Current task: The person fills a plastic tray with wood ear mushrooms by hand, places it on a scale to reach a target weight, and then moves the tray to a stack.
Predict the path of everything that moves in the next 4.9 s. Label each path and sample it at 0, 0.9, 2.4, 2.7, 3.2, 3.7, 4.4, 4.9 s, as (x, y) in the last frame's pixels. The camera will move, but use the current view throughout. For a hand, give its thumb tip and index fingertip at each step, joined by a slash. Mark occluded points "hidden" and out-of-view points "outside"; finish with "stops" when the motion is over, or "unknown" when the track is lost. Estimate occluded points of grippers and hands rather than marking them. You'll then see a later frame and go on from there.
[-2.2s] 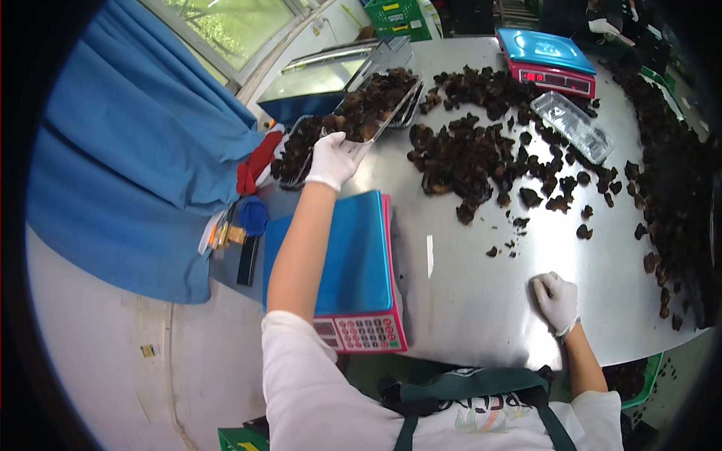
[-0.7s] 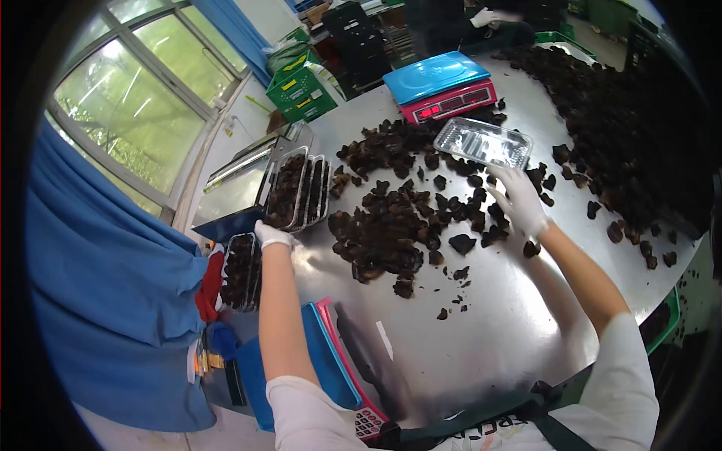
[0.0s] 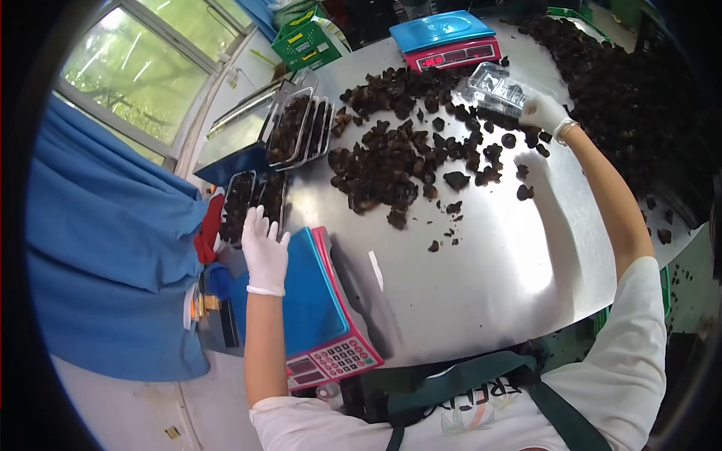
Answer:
clear plastic tray: (499, 92) (479, 266) (479, 266) (479, 266) (471, 276) (346, 299) (308, 297) (308, 297)
large bunch of wood ear mushrooms: (384, 167) (382, 166) (488, 267) (489, 267) (477, 275) (343, 300) (304, 298) (304, 298)
left hand: (249, 213)/(260, 207) (399, 205)/(349, 160) (456, 284)/(462, 245) (408, 258)/(403, 242) (408, 295)/(405, 281) (297, 355)/(290, 343) (429, 326)/(431, 317) (453, 315)/(455, 309)
right hand: (523, 122)/(528, 119) (412, 182)/(386, 124) (524, 274)/(512, 246) (555, 247)/(547, 225) (536, 256)/(529, 237) (382, 251)/(371, 237) (519, 111)/(519, 104) (524, 104)/(525, 102)

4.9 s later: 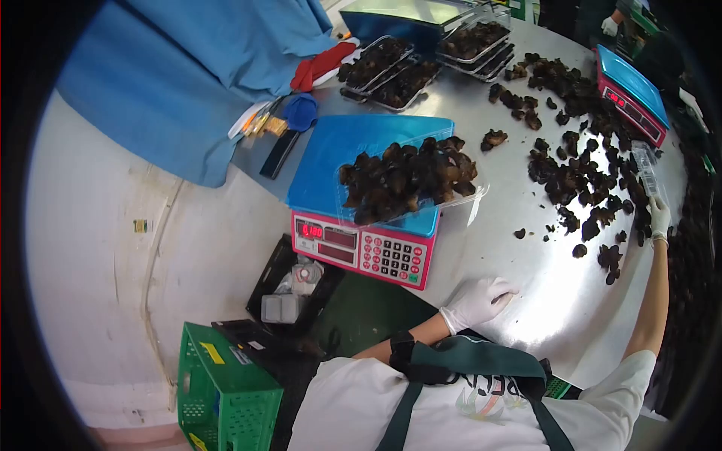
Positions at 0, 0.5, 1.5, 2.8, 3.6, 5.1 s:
clear plastic tray: (648, 173) (644, 175) (516, 266) stops
left hand: (509, 296)/(515, 292) (508, 296)/(515, 292) (498, 289)/(513, 280) (546, 422)/(566, 399) (545, 415)/(568, 387) (560, 178)/(558, 142)
right hand: (650, 196)/(650, 195) (654, 200)/(653, 203) (486, 187)/(482, 173) (550, 277)/(548, 271) (561, 291)/(558, 283) (572, 174)/(569, 154)

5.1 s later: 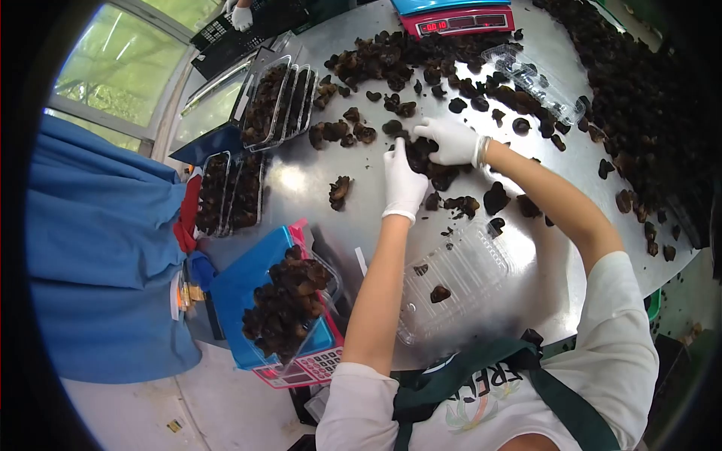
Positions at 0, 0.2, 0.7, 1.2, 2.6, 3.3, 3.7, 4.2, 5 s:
handful of wood ear mushrooms: (426, 158) (438, 172) (436, 292) (459, 297) stops
small clump of wood ear mushrooms: (340, 193) (340, 193) (340, 193) (340, 193) (340, 193) (340, 193) (339, 192) (389, 221) hidden
left hand: (424, 170)/(397, 137) (432, 178)/(423, 144) (416, 324)/(413, 292) (394, 328)/(375, 297) (431, 331)/(431, 316) (438, 327)/(408, 299) (431, 323)/(410, 301) (425, 323)/(415, 306) (411, 373)/(409, 365)
right hand: (433, 155)/(416, 139) (446, 165)/(437, 151) (463, 297)/(444, 268) (496, 220)/(497, 187) (454, 231)/(438, 221) (445, 190)/(436, 180) (340, 193)/(341, 175) (382, 202)/(370, 216) (572, 245)/(561, 231)

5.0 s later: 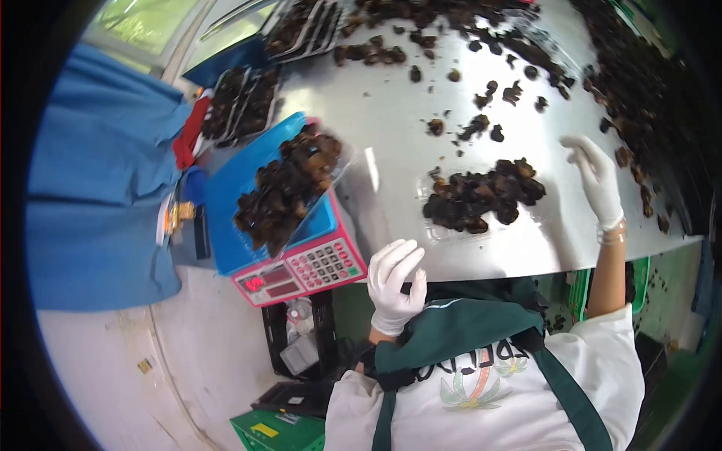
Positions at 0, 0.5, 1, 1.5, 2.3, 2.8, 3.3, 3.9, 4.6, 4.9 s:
clear plastic tray: (291, 189) (291, 189) (286, 217) (254, 121) (308, 50) stops
clear plastic tray: (482, 198) (482, 198) (482, 198) (482, 198) (482, 198) (485, 195) (370, 190) (287, 206) stops
large bunch of wood ear mushrooms: (288, 187) (288, 187) (283, 217) (252, 121) (308, 50) stops
handful of wood ear mushrooms: (472, 200) (472, 200) (472, 200) (472, 200) (472, 200) (477, 196) (362, 192) (281, 209) stops
left hand: (418, 269)/(420, 251) (220, 257)/(230, 259) (272, 283)/(275, 272) (236, 188)/(246, 162) (290, 62)/(298, 64) (439, 228)/(408, 184) (276, 256)/(266, 229) (195, 329)/(194, 306) (381, 283)/(384, 273) (423, 252)/(424, 241)
right hand: (578, 155)/(567, 140) (582, 180)/(578, 173) (573, 190)/(571, 178) (572, 193)/(568, 188) (570, 196)/(567, 192) (543, 181)/(540, 176) (443, 135)/(435, 128) (438, 163)/(426, 166) (493, 100)/(486, 93) (464, 51)/(462, 39)

